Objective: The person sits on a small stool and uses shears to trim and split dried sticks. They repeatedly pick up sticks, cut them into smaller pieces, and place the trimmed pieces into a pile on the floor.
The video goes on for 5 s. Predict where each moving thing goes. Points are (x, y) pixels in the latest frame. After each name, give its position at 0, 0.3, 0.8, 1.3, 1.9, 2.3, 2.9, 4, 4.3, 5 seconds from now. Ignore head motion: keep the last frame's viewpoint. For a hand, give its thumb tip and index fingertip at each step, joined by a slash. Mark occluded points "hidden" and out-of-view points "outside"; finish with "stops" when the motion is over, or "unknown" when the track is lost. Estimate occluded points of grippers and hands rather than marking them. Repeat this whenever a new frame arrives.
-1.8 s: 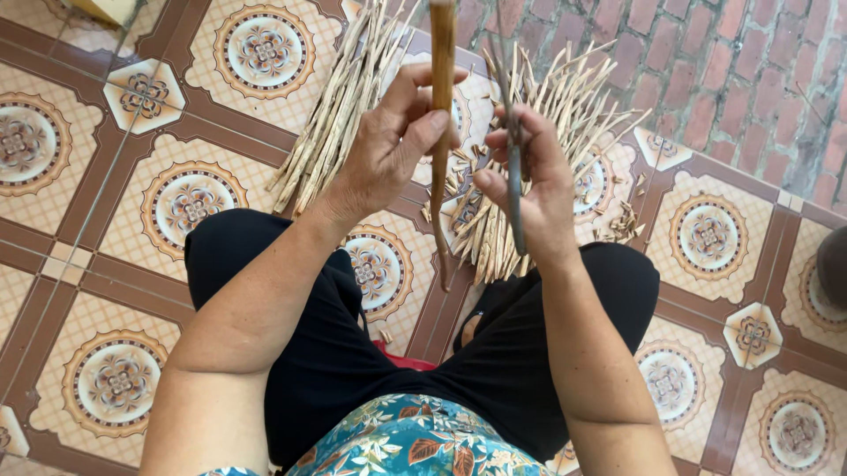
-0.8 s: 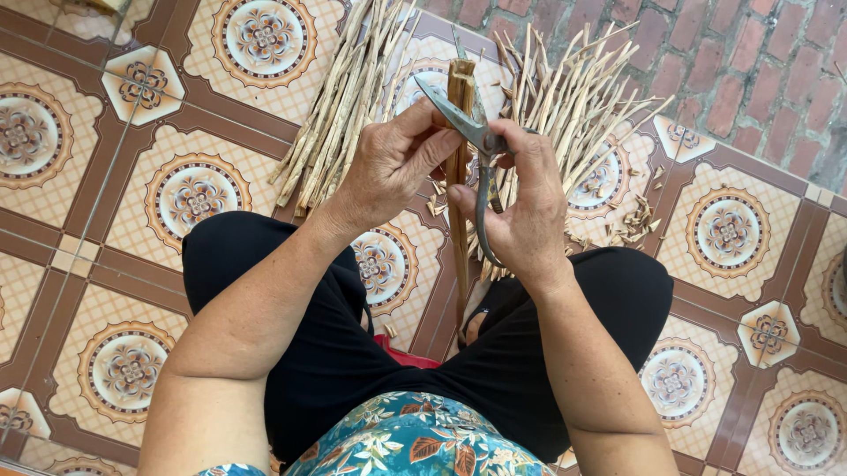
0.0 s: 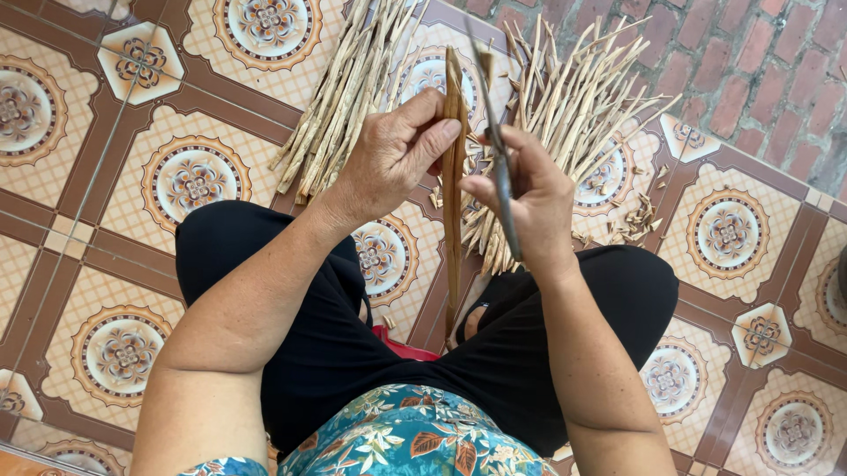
large metal shears: (499, 152) (503, 149) (521, 155) (522, 165) (594, 125) (775, 157) (692, 91) (563, 112) (524, 136) (517, 135)
dried stick: (453, 185) (438, 199) (411, 200) (403, 197) (434, 122) (570, 137) hidden hidden hidden hidden
dried stick: hidden hidden hidden hidden hidden hidden hidden (474, 73) (476, 126) (468, 157)
left hand: (454, 125)/(455, 131) (456, 138)/(455, 144) (442, 146)/(443, 164) (434, 146)/(446, 170) (443, 58)/(446, 73) (565, 177)/(576, 169) (345, 163)/(342, 156) (478, 80)/(479, 55) (460, 88)/(473, 63) (472, 110)/(462, 82)
right hand: (460, 182)/(488, 134) (465, 196)/(492, 125) (493, 210)/(513, 139) (498, 217)/(513, 149) (568, 145)/(575, 107) (801, 145)/(780, 113) (672, 110)/(663, 101) (522, 137)/(541, 95) (480, 181)/(518, 111) (474, 176)/(501, 112)

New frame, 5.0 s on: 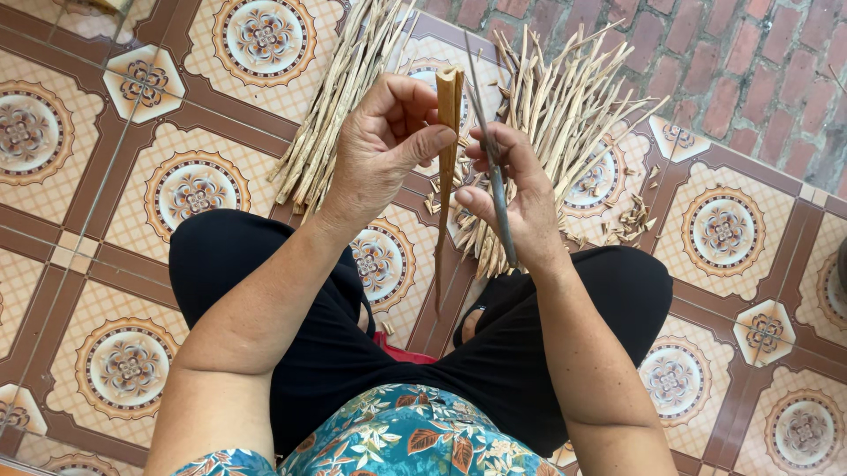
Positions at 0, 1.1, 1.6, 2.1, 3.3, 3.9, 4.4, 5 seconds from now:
large metal shears: (492, 156) (481, 165) (475, 166) (506, 139) (698, 91) (658, 86) (638, 92) (532, 106)
dried stick: (446, 178) (458, 188) (448, 186) (414, 144) hidden hidden hidden hidden
dried stick: hidden hidden hidden hidden (391, 114) (386, 121) (427, 89) (446, 191)
left hand: (447, 135)/(437, 110) (455, 136)/(453, 130) (445, 130)/(442, 126) (416, 79)/(416, 71) (370, 172)/(369, 165) (376, 196)/(376, 187) (426, 140)/(428, 142) (485, 159)/(487, 124)
right hand: (453, 195)/(478, 134) (441, 203)/(471, 143) (444, 197)/(461, 148) (501, 153)/(486, 141) (714, 120)/(671, 107) (658, 101)/(628, 93) (613, 101)/(609, 81) (471, 146)/(507, 104)

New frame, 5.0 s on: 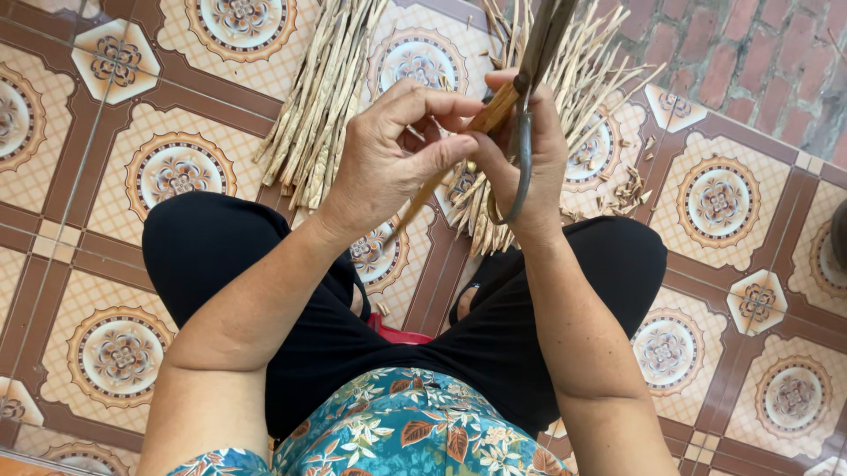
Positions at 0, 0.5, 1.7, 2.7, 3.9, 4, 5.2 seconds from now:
large metal shears: (523, 90) (493, 122) (475, 128) (712, 67) (654, 53) (616, 65) (463, 135)
dried stick: (437, 178) (428, 137) (400, 131) hidden hidden hidden hidden
dried stick: hidden hidden hidden hidden (398, 99) (412, 83) (429, 165)
left hand: (474, 146)/(476, 109) (427, 97)/(425, 86) (404, 65)/(402, 61) (385, 157)/(386, 150) (400, 98)/(400, 84) (401, 92)/(417, 70) (442, 136)/(438, 127)
right hand: (461, 132)/(497, 88) (450, 164)/(475, 102) (460, 152)/(457, 130) (712, 97)/(683, 81) (632, 69)/(615, 57) (594, 78)/(585, 62) (431, 172)/(454, 119)

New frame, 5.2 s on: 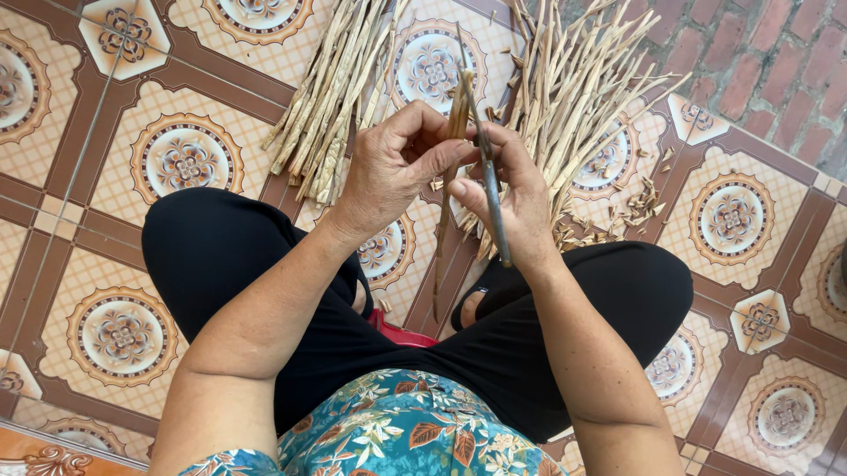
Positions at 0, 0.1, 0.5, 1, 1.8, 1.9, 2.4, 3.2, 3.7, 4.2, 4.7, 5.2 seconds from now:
large metal shears: (484, 148) (489, 148) (486, 153) (729, 121) (681, 89) (679, 86) (667, 77) (515, 136) (494, 147) (494, 145) (491, 150) (831, 130)
dried stick: (449, 178) (446, 179) (441, 172) (526, 125) hidden hidden hidden hidden hidden hidden hidden hidden
dried stick: hidden hidden hidden hidden hidden hidden (384, 111) (449, 143) (467, 165) (467, 173) (461, 178) (578, 120)
left hand: (464, 150)/(460, 140) (464, 151)/(453, 142) (462, 149)/(440, 145) (539, 170)/(541, 164) (350, 175)/(344, 169) (350, 170)/(347, 167) (369, 166)/(362, 161) (460, 122)/(462, 101) (468, 133)/(476, 126) (469, 132)/(477, 129) (464, 130)/(471, 130) (570, 144)/(583, 130)
right hand: (449, 185)/(475, 130) (453, 183)/(475, 131) (451, 190)/(478, 134) (730, 126)/(728, 92) (663, 122)/(658, 98) (659, 120)/(653, 97) (648, 98)/(641, 77) (473, 178)/(501, 116) (458, 190)/(482, 127) (463, 194)/(480, 136) (460, 184)/(475, 139) outside/(804, 105)

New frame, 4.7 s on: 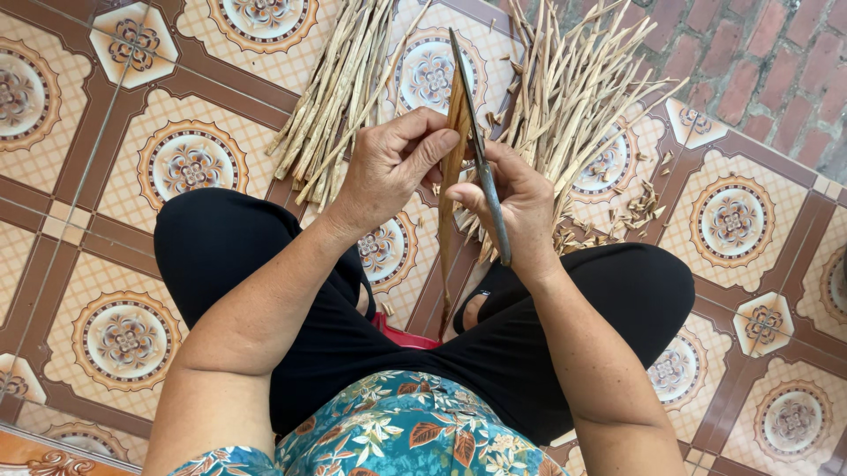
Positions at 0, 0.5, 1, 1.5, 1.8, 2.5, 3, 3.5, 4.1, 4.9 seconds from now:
large metal shears: (480, 156) (806, 139) (739, 124) (699, 98) (698, 91) (613, 111) (480, 164) (475, 175) (510, 157) (790, 108)
dried stick: (450, 182) (564, 127) hidden hidden hidden hidden hidden hidden hidden hidden
dried stick: hidden hidden hidden (384, 123) (401, 118) (434, 94) (435, 179) (442, 194) (438, 187) hidden
left hand: (452, 136)/(460, 136) (557, 150)/(568, 137) (446, 180)/(449, 168) (389, 192)/(378, 183) (413, 168)/(402, 173) (447, 137)/(458, 96) (429, 139)/(429, 118) (441, 148)/(442, 139) (443, 127)/(440, 124) (497, 204)/(505, 197)
right hand: (450, 188)/(466, 144) (823, 167)/(781, 114) (774, 150)/(737, 118) (725, 117)/(688, 101) (715, 106)/(675, 96) (589, 128)/(578, 109) (452, 211)/(468, 152) (441, 216)/(461, 157) (484, 185)/(492, 152) (792, 126)/(761, 108)

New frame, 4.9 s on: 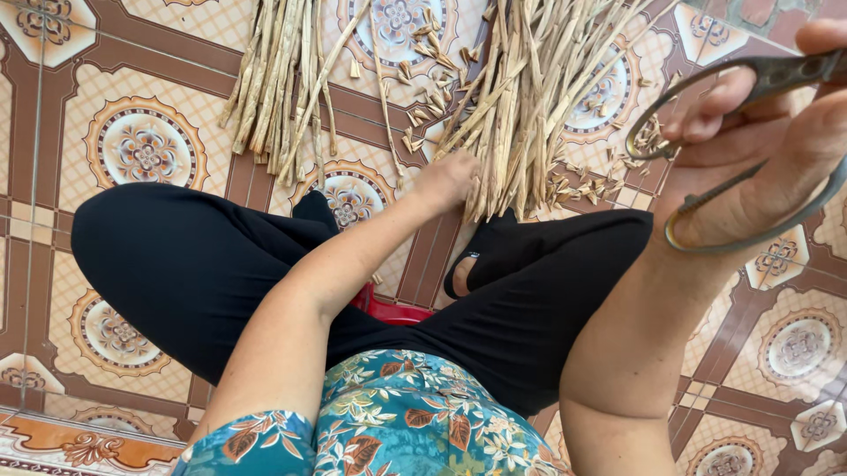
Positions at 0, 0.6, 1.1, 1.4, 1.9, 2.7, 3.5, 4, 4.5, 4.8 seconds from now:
large metal shears: (801, 82) (716, 42) (772, 46) outside (815, 81) (656, 73) (598, 104) (605, 86) (490, 160) (478, 148)
thin dried stick: (381, 82) (379, 69) (457, 69) (604, 94) hidden hidden hidden hidden hidden hidden
long dried stick: (324, 77) (324, 77) (324, 77) (324, 77) (399, 70) outside (217, 3) (462, 123) (405, 169) (426, 186)
left hand: (466, 175)/(474, 166) (397, 154)/(384, 151) (493, 117)/(496, 120) (569, 157)/(570, 150) (366, 121)/(361, 110) (385, 52)/(388, 50) (381, 91)/(403, 107) (441, 152)/(438, 124) (419, 124)/(420, 123) (433, 149)/(429, 145)
right hand: (801, 112)/(761, 77) (709, 85)/(675, 66) (758, 86)/(720, 55) outside/(822, 77) (787, 93)/(757, 68) (612, 96)/(610, 60) (522, 134)/(551, 91) (513, 129)/(550, 68) (432, 203)/(462, 110) (415, 199)/(462, 103)

